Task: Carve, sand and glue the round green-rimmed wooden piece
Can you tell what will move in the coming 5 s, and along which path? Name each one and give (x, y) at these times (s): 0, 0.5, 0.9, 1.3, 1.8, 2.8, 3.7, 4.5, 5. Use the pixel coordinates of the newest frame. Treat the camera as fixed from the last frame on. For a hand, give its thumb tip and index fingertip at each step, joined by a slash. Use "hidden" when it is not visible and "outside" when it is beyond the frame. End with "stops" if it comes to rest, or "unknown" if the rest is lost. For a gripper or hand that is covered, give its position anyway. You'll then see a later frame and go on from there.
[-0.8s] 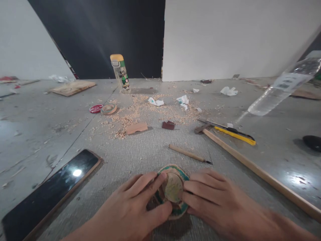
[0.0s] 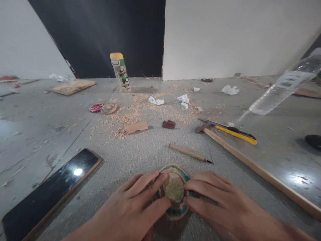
wooden-handled carving tool: (190, 154) (190, 154) (190, 154) (190, 154) (190, 154) (190, 151) (184, 155) (184, 153) (181, 156)
left hand: (154, 214)/(169, 200) (150, 212)/(172, 204) (148, 215)/(173, 200) (150, 218)/(174, 206) (154, 224)/(180, 206) (157, 208)/(180, 206) (144, 213)/(179, 205) (155, 216)/(179, 207) (155, 216)/(179, 205)
right hand: (196, 211)/(184, 206) (196, 207)/(184, 205) (194, 205)/(183, 201) (204, 204)/(182, 203) (191, 156)/(191, 152) (174, 157)/(184, 166) (169, 161)/(182, 172) (168, 159)/(177, 168) (167, 162)/(176, 172)

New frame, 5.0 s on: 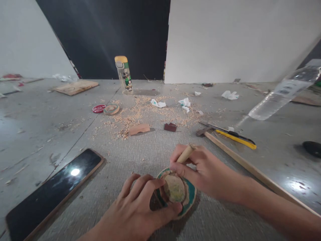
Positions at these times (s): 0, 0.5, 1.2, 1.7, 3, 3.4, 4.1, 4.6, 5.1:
round green-rimmed wooden piece: (176, 193) (176, 193) (176, 193) (176, 193) (174, 187) (173, 186) (172, 189) (173, 189) (174, 186)
wooden-handled carving tool: (183, 158) (184, 156) (180, 156) (180, 159) (196, 168) (197, 170) (188, 174) (190, 173) (215, 166)
left hand: (156, 217)/(180, 207) (158, 218)/(181, 207) (144, 224)/(179, 207) (146, 230)/(179, 207) (144, 231)/(177, 202) (145, 236)/(178, 202) (146, 234)/(178, 202) (140, 237)/(178, 203) (137, 235)/(177, 201)
right hand: (170, 164)/(178, 173) (170, 162)/(177, 173) (166, 166)/(169, 174) (165, 170)/(174, 178) (184, 177)/(189, 188) (182, 178)/(192, 192) (165, 170)/(173, 193) (164, 170)/(175, 193) (189, 161)/(206, 187)

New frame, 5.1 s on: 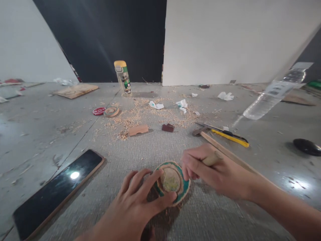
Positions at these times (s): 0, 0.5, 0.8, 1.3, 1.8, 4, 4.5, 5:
wooden-handled carving tool: (207, 162) (199, 164) (201, 162) (207, 186) (205, 188) hidden hidden (205, 186)
left hand: (136, 230)/(174, 197) (139, 227)/(175, 195) (139, 226)/(174, 196) (136, 225)/(174, 194) (137, 216)/(168, 186) (139, 200)/(160, 186) (133, 200)/(162, 186) (134, 200)/(161, 186)
right hand: (184, 158)/(199, 181) (176, 160)/(189, 186) (176, 157)/(192, 182) (197, 188)/(182, 193) (201, 189)/(197, 201) unknown

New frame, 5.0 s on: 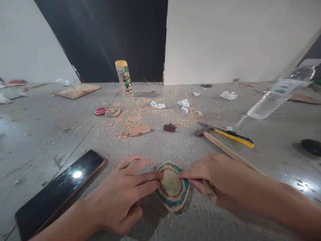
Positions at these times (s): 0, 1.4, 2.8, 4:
wooden-handled carving tool: (208, 188) (188, 170) (182, 174) (181, 173)
left hand: (136, 201)/(163, 187) (144, 206)/(166, 186) (150, 223)/(176, 194) (148, 229)/(177, 196)
right hand: (201, 183)/(199, 194) (189, 175)/(182, 168) (190, 179)/(179, 171) (188, 175)/(179, 170)

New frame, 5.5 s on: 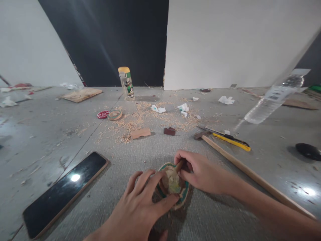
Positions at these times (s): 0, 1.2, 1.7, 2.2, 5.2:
wooden-handled carving tool: (179, 167) (198, 172) (194, 171) stops
right hand: (184, 172)/(178, 169) (204, 164)/(197, 174) (230, 122)/(225, 124) (237, 127)/(234, 126) (197, 160)/(189, 155)

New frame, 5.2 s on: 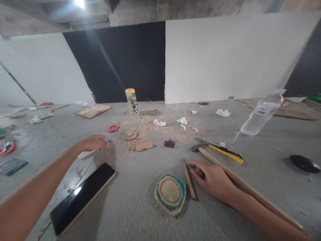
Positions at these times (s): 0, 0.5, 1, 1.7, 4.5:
small white glue bottle: (87, 154) (79, 143) (121, 142) (185, 140) (175, 164)
right hand: (194, 170)/(187, 166) (193, 170)/(187, 165) (172, 172)/(169, 154) (182, 135)/(188, 143) (165, 166)/(171, 164)

